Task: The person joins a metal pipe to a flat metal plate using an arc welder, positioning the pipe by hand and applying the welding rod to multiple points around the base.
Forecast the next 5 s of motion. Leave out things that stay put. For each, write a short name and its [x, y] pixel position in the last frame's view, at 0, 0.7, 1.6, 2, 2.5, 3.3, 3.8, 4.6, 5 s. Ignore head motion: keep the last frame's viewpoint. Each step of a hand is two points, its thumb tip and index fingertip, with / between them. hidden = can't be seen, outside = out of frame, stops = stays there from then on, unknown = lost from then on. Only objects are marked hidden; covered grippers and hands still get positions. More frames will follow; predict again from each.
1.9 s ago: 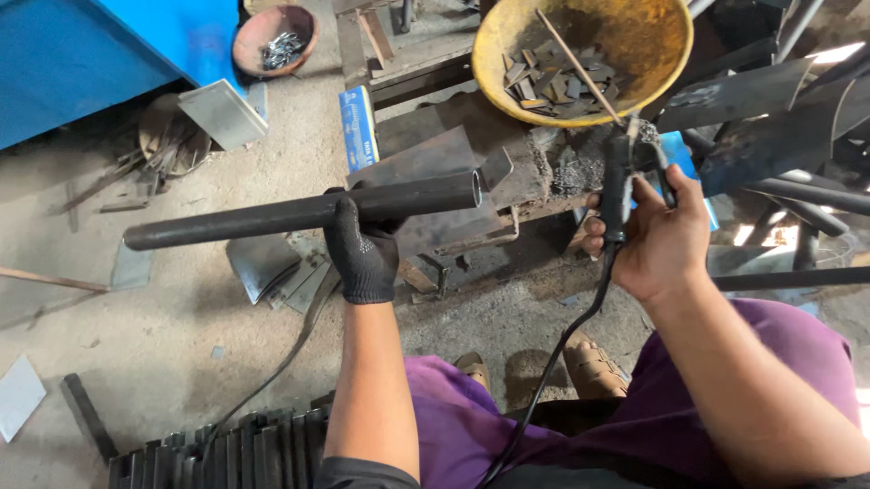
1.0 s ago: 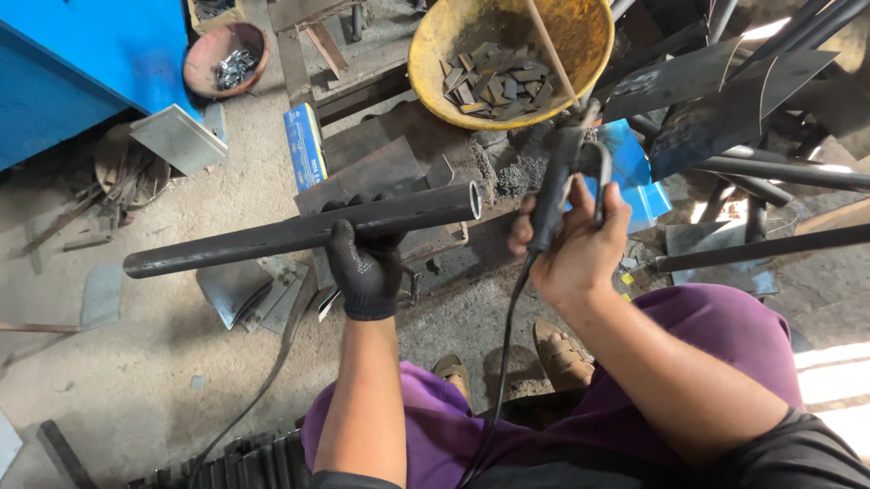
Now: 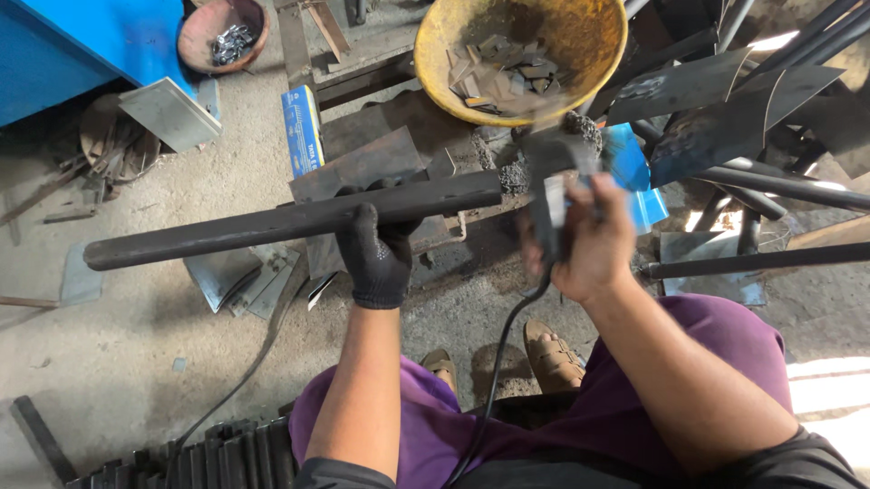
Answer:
dark metal pipe: [294, 221] [250, 226] [278, 229] [263, 234] [272, 216] [229, 213] [265, 181] [284, 177] [286, 175]
welding electrode holder with rod: [555, 204] [672, 151] [641, 142] [596, 156] [607, 157] [608, 165] [558, 183] stops
left hand: [365, 208]/[352, 186] [350, 198]/[337, 185] [239, 240]/[247, 233] [340, 208]/[303, 199] [353, 205]/[314, 196] [356, 188]/[301, 187] [382, 170]/[310, 166] [392, 171]/[320, 163] [394, 170]/[320, 163]
right hand: [601, 178]/[536, 199] [671, 175]/[657, 129] [630, 168]/[633, 146] [588, 178]/[587, 153] [597, 176]/[594, 153] [576, 202]/[610, 155] [525, 230]/[567, 163] stops

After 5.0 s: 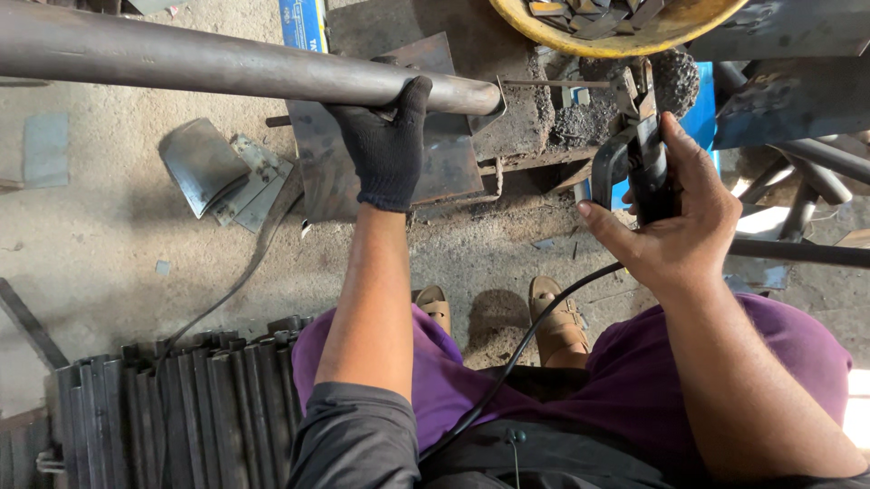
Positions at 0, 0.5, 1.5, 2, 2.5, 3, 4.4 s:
welding electrode holder with rod: [646, 149] [638, 156] [610, 168] [602, 167] [613, 169] [601, 167] [613, 165]
left hand: [422, 86]/[324, 61] [422, 91]/[335, 64] [427, 91]/[347, 65] [428, 92]/[352, 62] [429, 89]/[343, 59] stops
right hand: [583, 203]/[662, 123] [579, 210]/[652, 132] [556, 221]/[629, 137] [553, 223]/[622, 139] [562, 223]/[632, 141] [556, 223]/[621, 139] [564, 223]/[630, 134]

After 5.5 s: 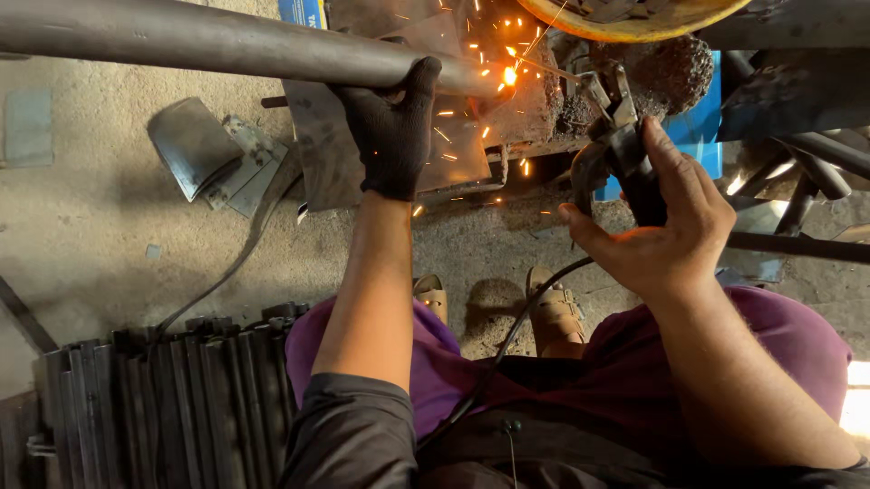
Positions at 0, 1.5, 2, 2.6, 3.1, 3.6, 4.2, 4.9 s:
dark metal pipe: [283, 50] [273, 39] [286, 36] [292, 35] [294, 35] [293, 33] [286, 37] [223, 73]
welding electrode holder with rod: [627, 152] [551, 224] [534, 224] [522, 212] [524, 211] [525, 206] [698, 116] [654, 142]
left hand: [433, 69]/[354, 39] [371, 43]/[325, 30] [373, 41]/[319, 22] [371, 37]/[310, 12] [376, 38]/[316, 18] [378, 39]/[320, 14] [371, 38]/[317, 17] [312, 31]/[277, 43]
right hand: [567, 208]/[648, 121] [528, 244]/[551, 188] [513, 241]/[533, 192] [504, 229]/[516, 181] [506, 231]/[520, 181] [508, 220]/[524, 175] [689, 129]/[711, 97] [599, 177]/[662, 101]

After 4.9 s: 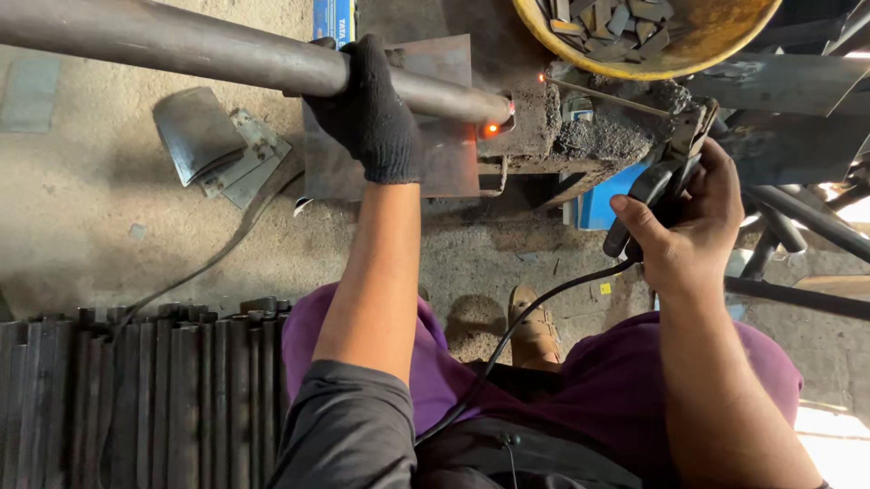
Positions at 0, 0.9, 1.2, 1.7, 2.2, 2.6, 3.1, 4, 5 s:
dark metal pipe: [279, 64] [409, 45] [462, 22] [494, 17] [485, 7] [501, 21] [482, 9] [484, 19] [489, 30]
welding electrode holder with rod: [669, 174] [600, 190] [601, 188] [598, 181] [591, 179] [568, 192] [573, 180] [563, 189] [548, 183]
flat steel plate: [430, 136] [484, 40] [520, 59] [543, 57] [546, 43] [544, 56] [543, 43] [535, 66] [532, 74]
left hand: [370, 38]/[331, 45] outside [497, 22]/[480, 9] [525, 32]/[509, 5] [519, 28]/[495, 3] [535, 37]/outside [520, 36]/[502, 14] [527, 30]/[501, 13] [532, 36]/[507, 35]
right hand: [618, 199]/[677, 140] [557, 222]/[617, 156] [559, 217]/[614, 155] [552, 215]/[607, 150] [546, 205]/[602, 149] [531, 214]/[580, 155] [531, 209]/[579, 150] [537, 188]/[564, 156] [516, 207]/[558, 160]

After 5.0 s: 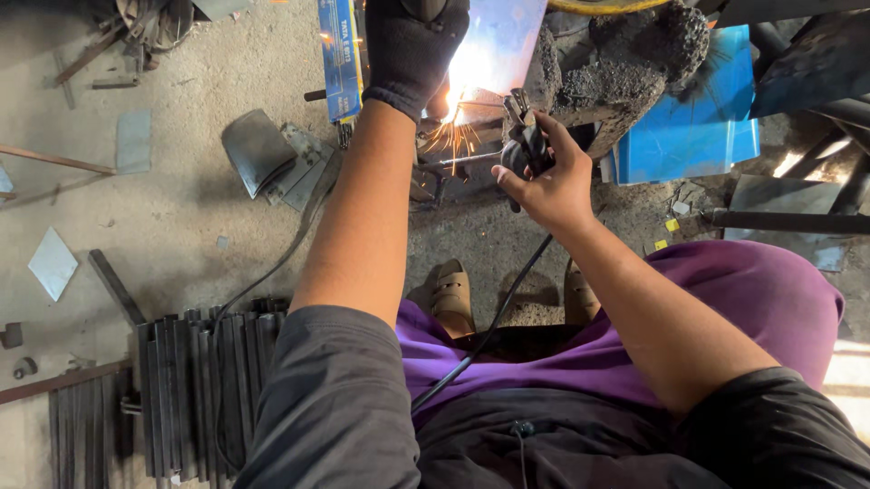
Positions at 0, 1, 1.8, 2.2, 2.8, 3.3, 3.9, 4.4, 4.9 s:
dark metal pipe: [426, 9] [433, 10] [436, 12] [436, 15] [435, 15] [439, 11] outside outside [239, 50]
welding electrode holder with rod: [526, 140] [541, 136] [533, 142] [542, 137] [535, 141] [576, 127] outside outside outside
flat steel plate: [492, 38] [500, 43] [507, 49] [509, 48] [506, 51] [511, 52] [504, 29] outside [511, 10]
left hand: [465, 2]/[445, 9] outside/[437, 25] [462, 2]/[435, 32] outside/[441, 33] [468, 4]/[445, 32] outside/[454, 11] outside outside [278, 26]/[268, 14]
right hand: [497, 170]/[534, 116] [503, 167]/[543, 108] [496, 176]/[536, 117] [503, 169]/[543, 111] [497, 173]/[533, 117] [543, 134]/[575, 91] outside outside/[869, 343] outside

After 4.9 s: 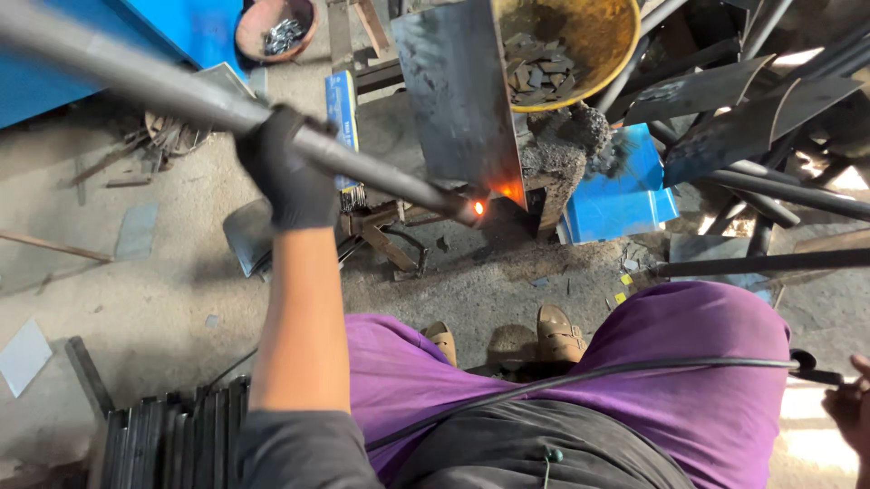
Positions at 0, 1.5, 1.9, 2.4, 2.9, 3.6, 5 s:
dark metal pipe: [258, 125] [483, 287] [490, 297] [495, 291] [495, 268] [490, 266] [482, 262]
flat steel plate: [457, 102] [479, 258] [470, 252] [474, 261] stops
left hand: [289, 111]/[281, 104] [485, 285]/[495, 290] [488, 298]/[496, 302] [470, 287]/[466, 257] [531, 324]/[498, 312] [521, 319]/[501, 311] [522, 314]/[484, 278]
right hand: [833, 354]/[825, 369] [664, 339]/[676, 333] [674, 338]/[686, 337] [654, 328]/[669, 324] [658, 325]/[669, 317] [641, 307]/[647, 304] [638, 302]/[645, 299]

